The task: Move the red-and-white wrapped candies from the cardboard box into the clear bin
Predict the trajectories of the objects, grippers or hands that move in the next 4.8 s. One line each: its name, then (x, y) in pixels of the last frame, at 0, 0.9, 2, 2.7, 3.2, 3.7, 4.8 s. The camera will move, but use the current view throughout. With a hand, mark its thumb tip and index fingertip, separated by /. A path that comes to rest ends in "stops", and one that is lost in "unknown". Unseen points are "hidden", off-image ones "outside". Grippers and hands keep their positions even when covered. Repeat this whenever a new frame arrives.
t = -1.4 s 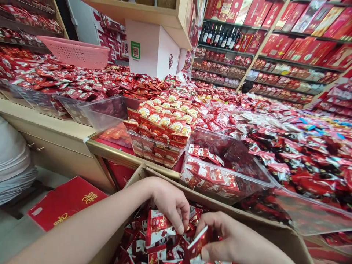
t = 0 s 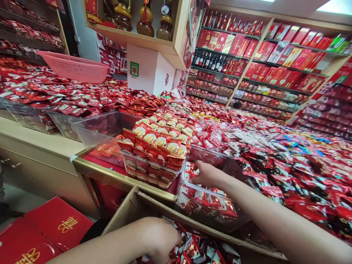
red-and-white wrapped candy: hidden (201, 226) (214, 225) (210, 181) hidden hidden hidden
left hand: outside/(175, 252) (198, 203)/(201, 193) (215, 234)/(210, 200) (210, 251)/(213, 256) (210, 260)/(211, 261) (171, 260)/(171, 247) outside
right hand: (190, 184)/(193, 172) (202, 246)/(202, 254) (226, 235)/(227, 209) (209, 181)/(211, 176) (210, 189)/(209, 188) outside outside

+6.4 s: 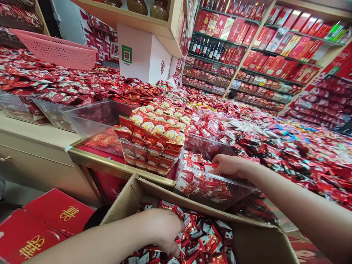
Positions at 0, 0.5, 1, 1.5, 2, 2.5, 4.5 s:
left hand: (181, 261)/(178, 237) (165, 247)/(169, 237) (177, 232)/(177, 226) (169, 236)/(166, 231) (187, 234)/(184, 233) (192, 257)/(197, 235) unknown
right hand: (212, 174)/(211, 168) (216, 164)/(217, 165) unknown

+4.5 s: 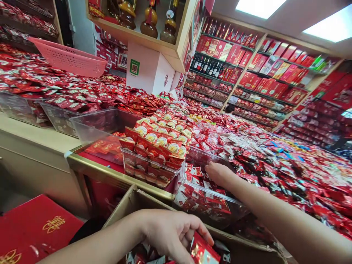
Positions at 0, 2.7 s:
right hand: (207, 173)/(208, 172) (201, 185)/(199, 181)

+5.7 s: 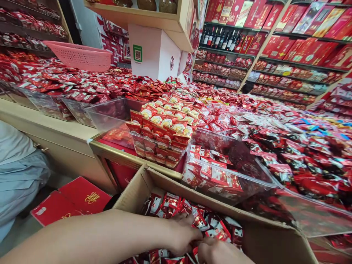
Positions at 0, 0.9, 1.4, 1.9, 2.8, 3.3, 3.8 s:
red-and-white wrapped candy: hidden (214, 221) (212, 212) (253, 163) hidden hidden hidden
left hand: (190, 255)/(199, 241) (217, 209)/(220, 199) (214, 213)/(214, 201) (221, 210)/(218, 223) (211, 243)/(213, 237) unknown

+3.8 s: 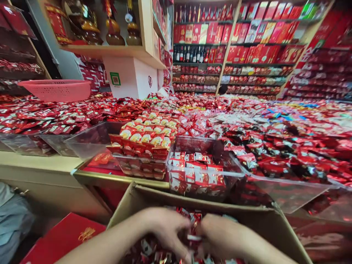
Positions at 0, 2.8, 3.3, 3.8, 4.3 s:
red-and-white wrapped candy: hidden hidden (198, 226) (196, 209) hidden
right hand: (199, 251)/(200, 251) (197, 247)/(196, 247) (200, 238)/(201, 240) (201, 212)/(205, 208) outside

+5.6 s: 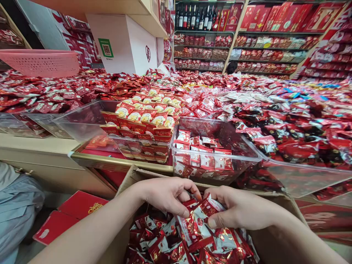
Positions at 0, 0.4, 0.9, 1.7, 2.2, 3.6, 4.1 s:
red-and-white wrapped candy: (211, 208) (215, 199) (218, 183) (218, 185) (217, 191) hidden hidden
red-and-white wrapped candy: (194, 224) (199, 206) (196, 196) (193, 188) (190, 193) (211, 138) (213, 139)
left hand: (192, 219)/(200, 203) (193, 197)/(197, 200) (184, 171)/(193, 180) (201, 193)/(200, 174) (198, 201)/(207, 187) (218, 135)/(214, 133) (211, 137)/(207, 135)
right hand: (212, 226)/(207, 214) (213, 214)/(207, 201) (211, 202)/(198, 180) (205, 197)/(205, 182) (209, 188)/(206, 189) unknown

